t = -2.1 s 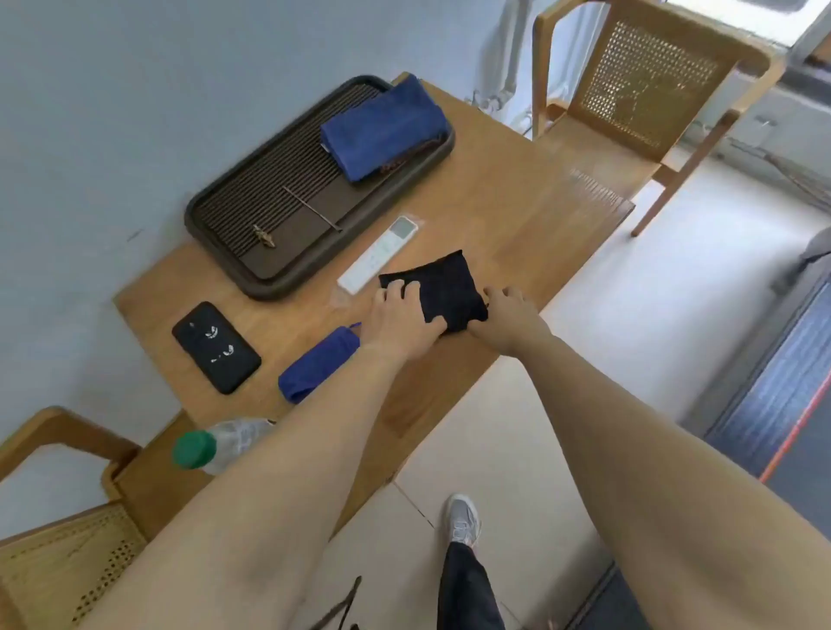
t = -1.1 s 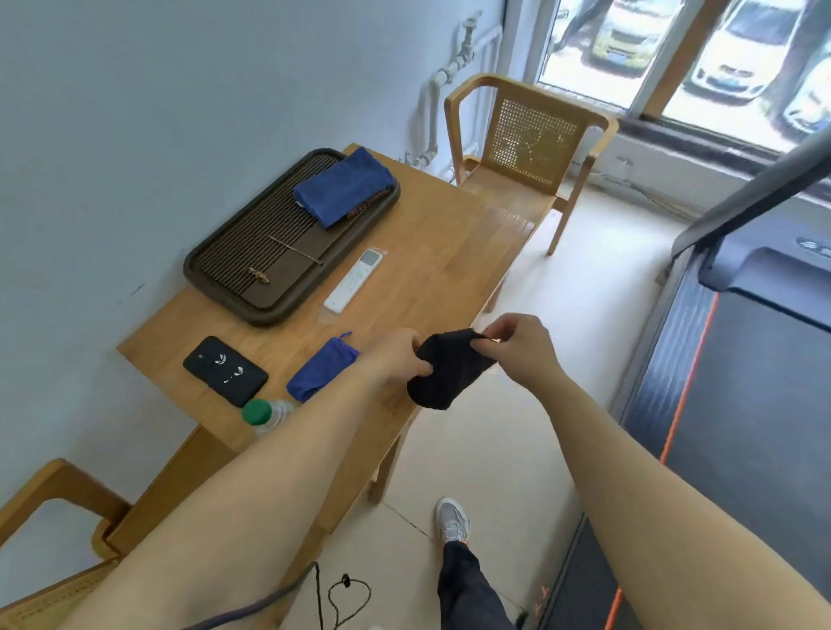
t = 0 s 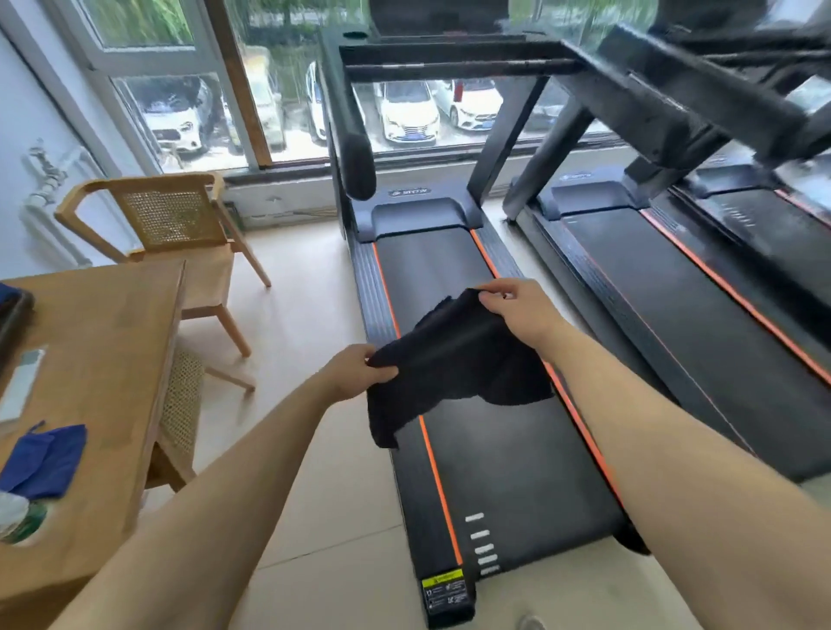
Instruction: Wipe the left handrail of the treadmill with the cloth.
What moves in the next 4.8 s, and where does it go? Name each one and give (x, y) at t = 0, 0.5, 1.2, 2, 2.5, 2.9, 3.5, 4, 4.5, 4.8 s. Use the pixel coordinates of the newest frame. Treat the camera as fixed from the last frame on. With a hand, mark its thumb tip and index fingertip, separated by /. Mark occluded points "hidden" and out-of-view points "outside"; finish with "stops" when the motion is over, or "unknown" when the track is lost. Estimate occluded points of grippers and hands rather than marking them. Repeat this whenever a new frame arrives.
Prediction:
black cloth: (454, 364) (547, 241) (375, 128) (345, 124) (349, 120) (350, 136) (356, 143) (357, 151) (343, 116) (348, 113)
left hand: (397, 371)/(394, 371) (494, 176)/(492, 191) (354, 54)/(342, 68) (342, 96)/(342, 120) (346, 97)/(342, 111) (342, 140)/(338, 144) (343, 173)/(348, 173) (336, 124)/(351, 145) (340, 72)/(341, 107) (340, 80)/(339, 115)
right hand: (477, 295)/(469, 296) (598, 176)/(598, 194) (425, 94)/(421, 107) (350, 104)/(361, 124) (350, 99)/(359, 113) (363, 132)/(368, 129) (361, 143)/(366, 137) (366, 151)/(368, 146) (344, 92)/(356, 114) (346, 93)/(357, 118)

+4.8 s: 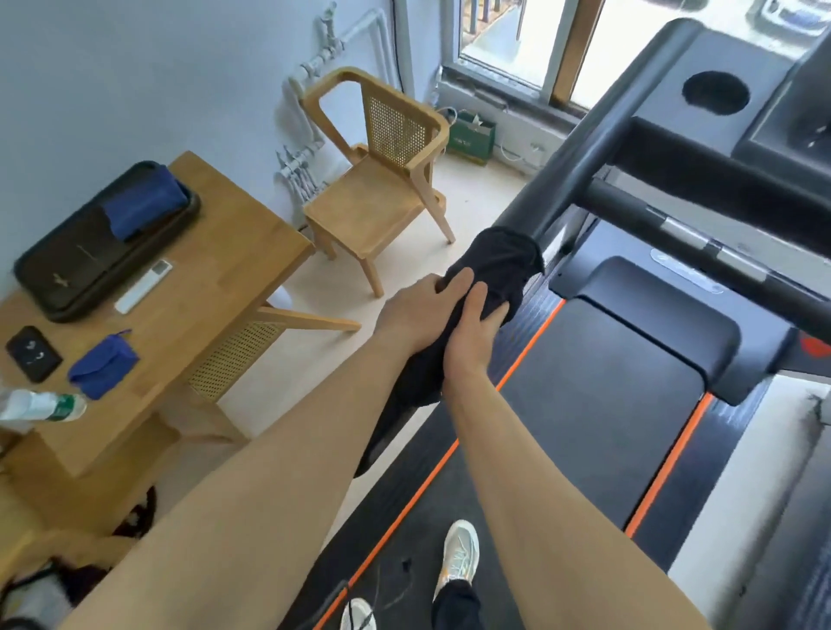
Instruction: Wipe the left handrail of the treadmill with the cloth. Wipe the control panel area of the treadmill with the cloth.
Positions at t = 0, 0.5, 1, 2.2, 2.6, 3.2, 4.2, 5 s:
black cloth: (460, 309) (504, 246) (519, 232) (656, 60) (682, 72) (679, 76) (711, 75) (692, 104)
left hand: (472, 268)/(453, 295) (533, 194)/(531, 233) (511, 214)/(512, 229) (658, 33)/(663, 52) (704, 19)/(680, 43) (707, 40)/(695, 60) (717, 58)/(730, 43) (682, 110)/(684, 82)
right hand: (479, 281)/(502, 296) (534, 210)/(552, 234) (515, 239)/(552, 225) (678, 43)/(711, 47) (712, 41)/(753, 61) (729, 25)/(730, 66) (709, 71)/(757, 60) (674, 137)/(722, 110)

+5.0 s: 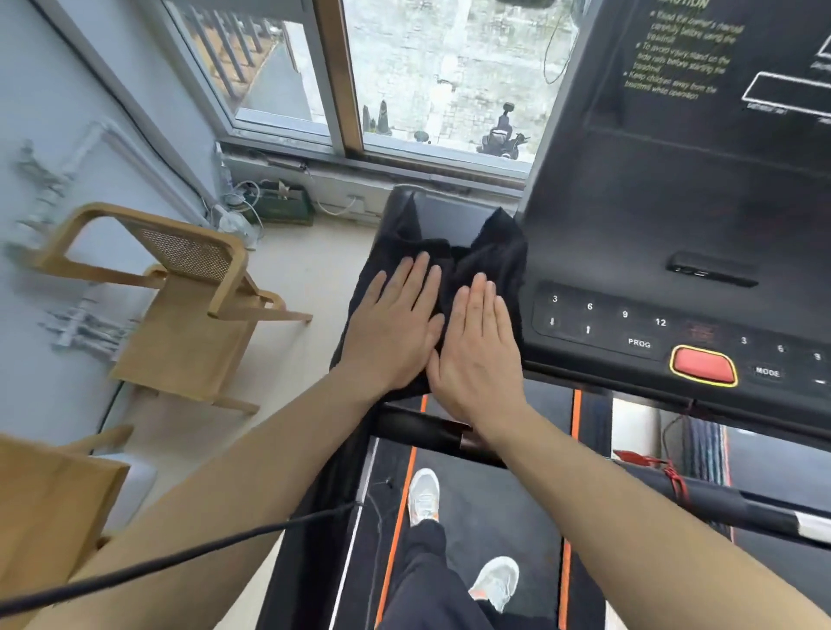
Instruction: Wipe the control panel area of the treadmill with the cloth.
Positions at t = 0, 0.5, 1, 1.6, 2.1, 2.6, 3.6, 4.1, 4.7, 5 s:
black cloth: (441, 299) (439, 309) (439, 279) (441, 265) (434, 271) (425, 265) (427, 299) (454, 291) (550, 314) (552, 294)
left hand: (434, 314)/(427, 270) (431, 329)/(426, 284) (432, 312)/(437, 296) (447, 285)/(450, 261) (425, 290)/(426, 270) (406, 285)/(411, 253) (409, 308)/(410, 280) (446, 295)/(447, 271) (537, 342)/(529, 300) (547, 295)/(536, 249)
right hand: (438, 340)/(471, 295) (432, 361)/(455, 305) (449, 311)/(458, 270) (457, 306)/(473, 289) (454, 290)/(449, 262) (430, 285)/(436, 265) (446, 315)/(444, 289) (464, 314)/(467, 316) (582, 345)/(574, 322) (561, 312)/(573, 266)

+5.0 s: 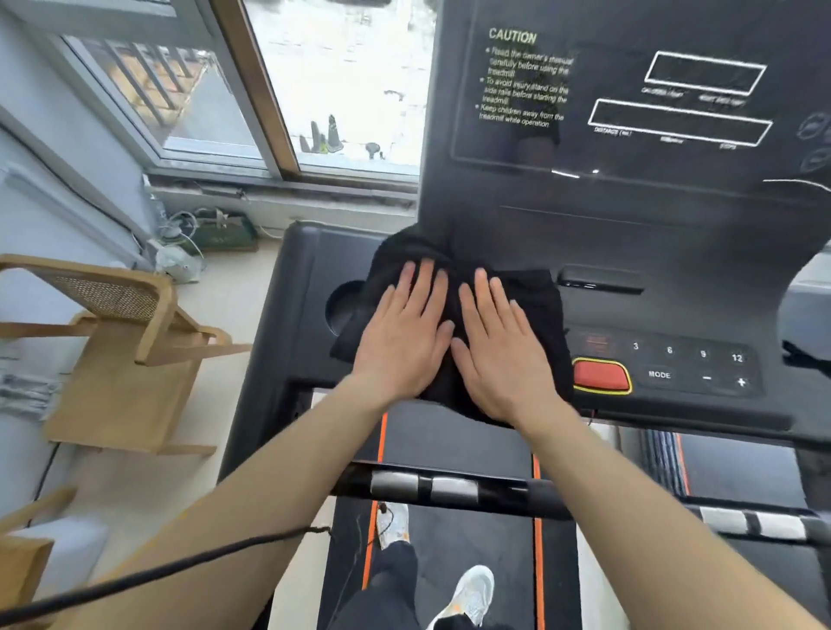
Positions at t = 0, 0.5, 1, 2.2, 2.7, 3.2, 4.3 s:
black cloth: (452, 320) (455, 328) (459, 336) (546, 312) (597, 357) (480, 338) (713, 331)
left hand: (445, 321)/(433, 276) (449, 353)/(439, 306) (445, 366)/(443, 320) (527, 323)/(527, 278) (589, 367)/(577, 320) (473, 358)/(455, 314) (715, 340)/(707, 284)
right hand: (460, 337)/(470, 289) (461, 367)/(468, 316) (462, 378)/(472, 326) (575, 318)/(552, 271) (622, 380)/(604, 326) (493, 350)/(483, 298) (721, 341)/(729, 290)

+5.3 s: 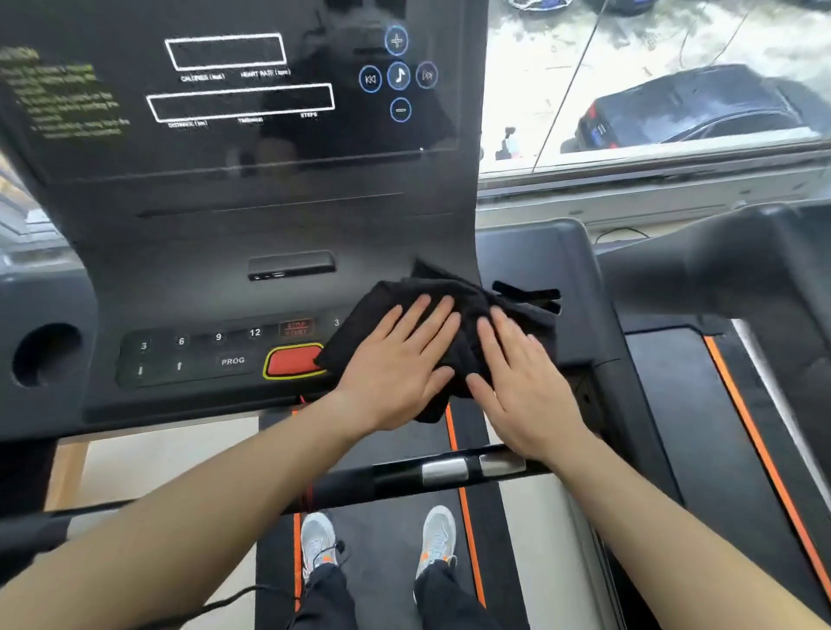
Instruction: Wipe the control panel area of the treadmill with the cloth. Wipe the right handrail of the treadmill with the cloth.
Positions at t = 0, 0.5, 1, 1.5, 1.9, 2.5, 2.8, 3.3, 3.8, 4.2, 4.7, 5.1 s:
black cloth: (461, 335) (543, 246) (558, 283) (562, 292) (500, 310) (577, 309) (520, 332) (551, 341) (398, 359) (421, 355) (282, 397) outside
left hand: (447, 366)/(448, 314) (544, 237)/(532, 218) (570, 293)/(558, 252) (584, 282)/(578, 243) (489, 361)/(490, 322) (566, 355)/(586, 316) (485, 373)/(515, 348) (504, 384)/(548, 359) (318, 396)/(377, 385) (357, 393)/(413, 379) (262, 408)/(276, 388) outside
right hand: (475, 374)/(488, 324) (558, 234)/(577, 211) (578, 294)/(584, 260) (591, 292)/(602, 293) (506, 358)/(519, 319) (548, 337)/(571, 355) (492, 352)/(496, 349) (546, 362)/(524, 338) (382, 365)/(380, 355) (410, 360)/(408, 358) (297, 381)/(288, 398) outside

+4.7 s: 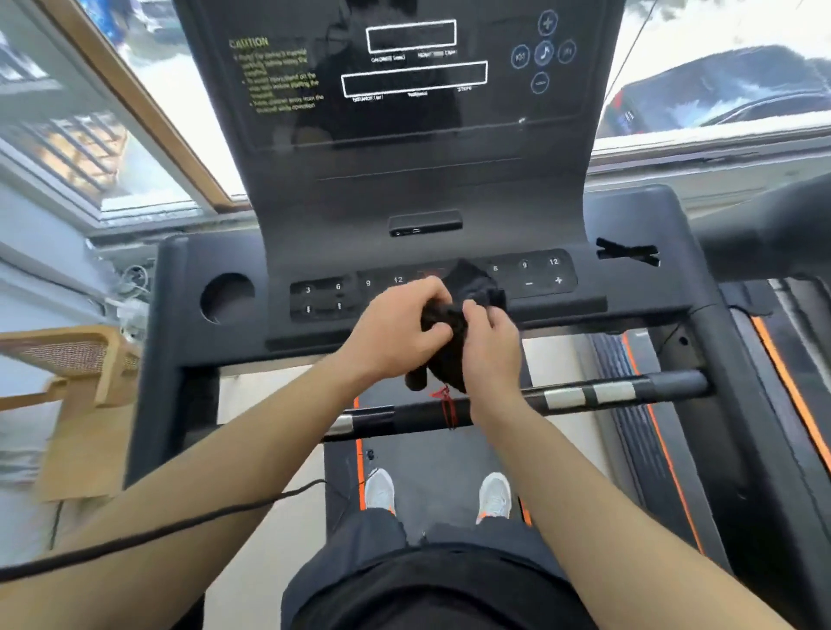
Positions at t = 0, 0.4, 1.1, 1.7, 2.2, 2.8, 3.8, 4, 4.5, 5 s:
black cloth: (453, 318) (224, 332) (239, 349) (345, 333) (364, 319) (419, 357) (420, 372) (434, 369) (455, 367) (454, 368)
left hand: (441, 326)/(446, 311) (215, 372)/(204, 362) (224, 357)/(257, 344) (334, 334)/(359, 326) (339, 332)/(362, 329) (384, 355)/(381, 353) (397, 358)/(384, 368) (416, 354)/(411, 362) (452, 361)/(452, 357) (431, 356)/(443, 351)
right hand: (466, 305)/(454, 321) (239, 330)/(227, 295) (288, 376)/(248, 353) (405, 362)/(360, 345) (390, 386)/(355, 348) (463, 358)/(460, 345) (436, 368)/(435, 371) (453, 351)/(440, 357) (469, 359)/(456, 364) (473, 364)/(464, 373)

